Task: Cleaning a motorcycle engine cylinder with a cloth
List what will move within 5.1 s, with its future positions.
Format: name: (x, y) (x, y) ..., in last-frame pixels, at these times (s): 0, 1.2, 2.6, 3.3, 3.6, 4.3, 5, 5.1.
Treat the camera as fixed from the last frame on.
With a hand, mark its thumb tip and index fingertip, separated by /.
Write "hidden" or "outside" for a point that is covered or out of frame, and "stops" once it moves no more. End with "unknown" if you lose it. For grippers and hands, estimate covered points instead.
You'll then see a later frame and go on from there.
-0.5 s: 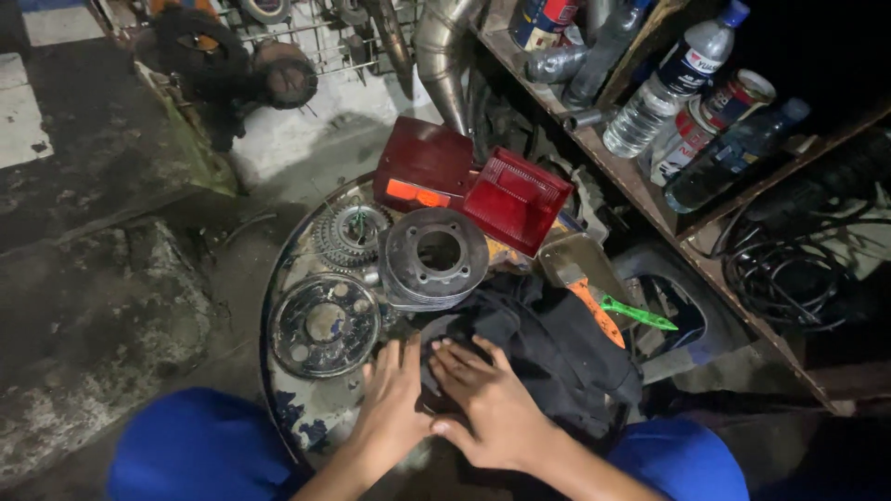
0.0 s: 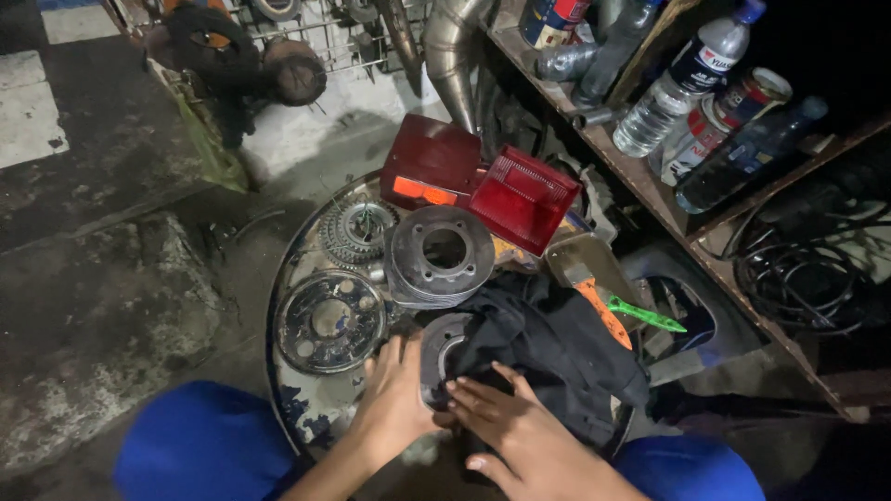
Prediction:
right hand: (462, 462)/(446, 408) (466, 406)/(494, 346) (480, 380)/(473, 351) (454, 401)/(439, 361) (471, 379)/(464, 339) (449, 396)/(443, 343) (456, 403)/(464, 343) (461, 401)/(473, 345)

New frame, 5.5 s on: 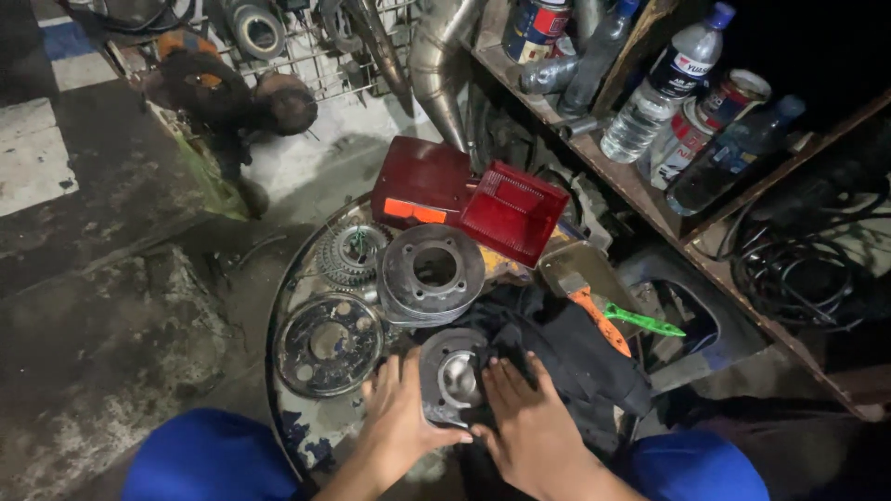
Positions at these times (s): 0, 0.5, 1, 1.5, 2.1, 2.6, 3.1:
left hand: (470, 441)/(417, 350) (456, 434)/(419, 350) (468, 438)/(419, 353) (466, 439)/(419, 352) (466, 442)/(423, 364) (466, 441)/(421, 367) (460, 438)/(414, 350)
right hand: (473, 430)/(486, 373) (446, 416)/(451, 355) (469, 431)/(477, 371) (455, 422)/(462, 360) (471, 425)/(476, 369) (466, 429)/(476, 368) (456, 468)/(462, 407)

